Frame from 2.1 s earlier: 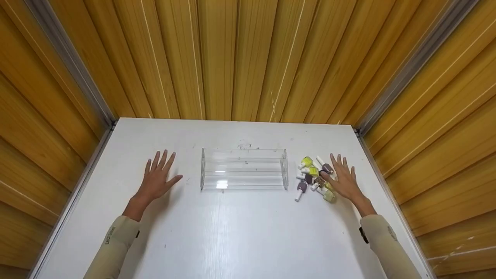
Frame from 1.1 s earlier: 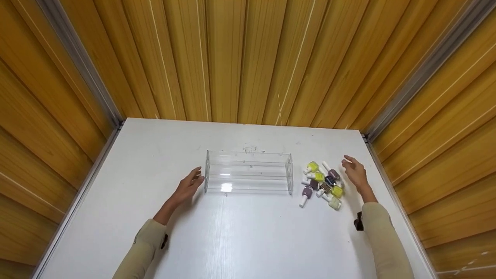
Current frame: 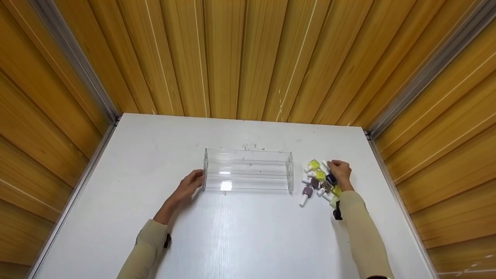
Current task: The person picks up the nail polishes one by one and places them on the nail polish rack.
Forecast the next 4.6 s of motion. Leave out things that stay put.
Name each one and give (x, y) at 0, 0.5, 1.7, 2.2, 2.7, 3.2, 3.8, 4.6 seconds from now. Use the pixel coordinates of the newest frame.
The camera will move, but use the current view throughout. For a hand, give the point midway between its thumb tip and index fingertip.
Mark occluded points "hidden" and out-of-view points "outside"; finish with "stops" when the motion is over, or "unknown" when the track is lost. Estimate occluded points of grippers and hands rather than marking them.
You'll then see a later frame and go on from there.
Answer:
mauve nail polish bottle with white cap: (329, 167) (329, 168) (339, 166) (325, 159) (309, 156) (293, 155) (276, 155) (246, 152)
right hand: (335, 164) (334, 167) (346, 162) (331, 154) (315, 152) (298, 151) (282, 150) (251, 147)

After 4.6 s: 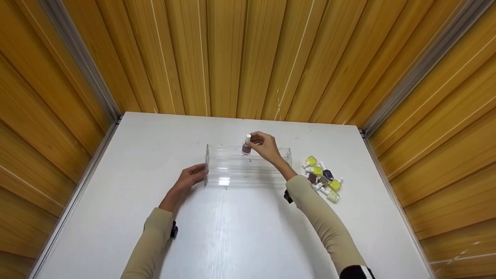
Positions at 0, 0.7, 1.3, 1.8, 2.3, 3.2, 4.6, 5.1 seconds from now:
mauve nail polish bottle with white cap: (246, 147) (227, 145) (220, 149) stops
right hand: (252, 142) (231, 140) (224, 145) (223, 146) (241, 139) (317, 138) (327, 167) (334, 158)

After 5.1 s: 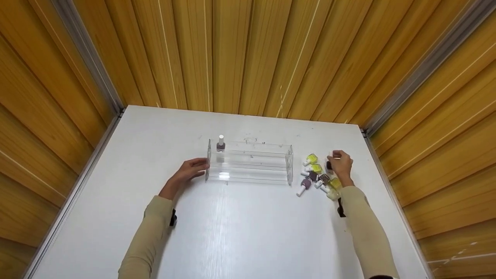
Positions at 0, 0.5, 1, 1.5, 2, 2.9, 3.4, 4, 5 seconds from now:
dark navy nail polish bottle with white cap: (329, 164) (327, 153) (316, 146) (298, 138) (282, 141) (253, 149) (241, 150) (227, 152) (220, 156)
right hand: (335, 156) (333, 146) (322, 138) (304, 131) (289, 134) (258, 143) (245, 146) (232, 150) (225, 153)

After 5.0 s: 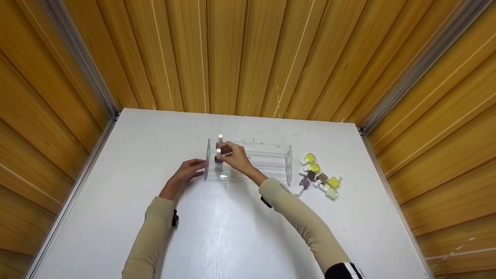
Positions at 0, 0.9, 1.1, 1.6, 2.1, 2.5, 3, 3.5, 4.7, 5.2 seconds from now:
purple nail polish bottle with white cap: (304, 184) (304, 184) (304, 184) (303, 185) (302, 184) (302, 184) (304, 182) (304, 179) (299, 164) (288, 164)
right hand: (222, 155) (281, 156) (292, 165) (306, 186) (300, 188) (300, 188) (304, 181) (311, 174) (304, 161) (293, 160)

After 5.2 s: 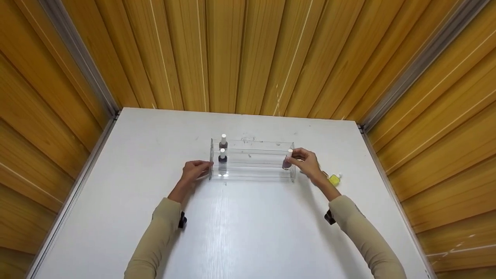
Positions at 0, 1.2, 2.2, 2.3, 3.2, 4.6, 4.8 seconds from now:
purple nail polish bottle with white cap: (288, 162) (247, 165) (225, 170) stops
right hand: (292, 159) (252, 162) (230, 168) (229, 169) (243, 164) (308, 156) (311, 157)

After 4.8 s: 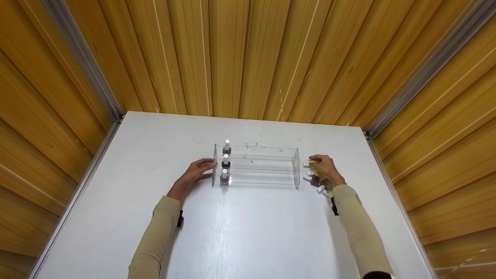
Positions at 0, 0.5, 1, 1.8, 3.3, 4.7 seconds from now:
yellow nail polish bottle with white cap: (314, 164) (318, 165) (321, 165) (322, 154) (265, 148) (260, 154)
right hand: (314, 163) (317, 164) (327, 160) (328, 149) (271, 145) (295, 145)

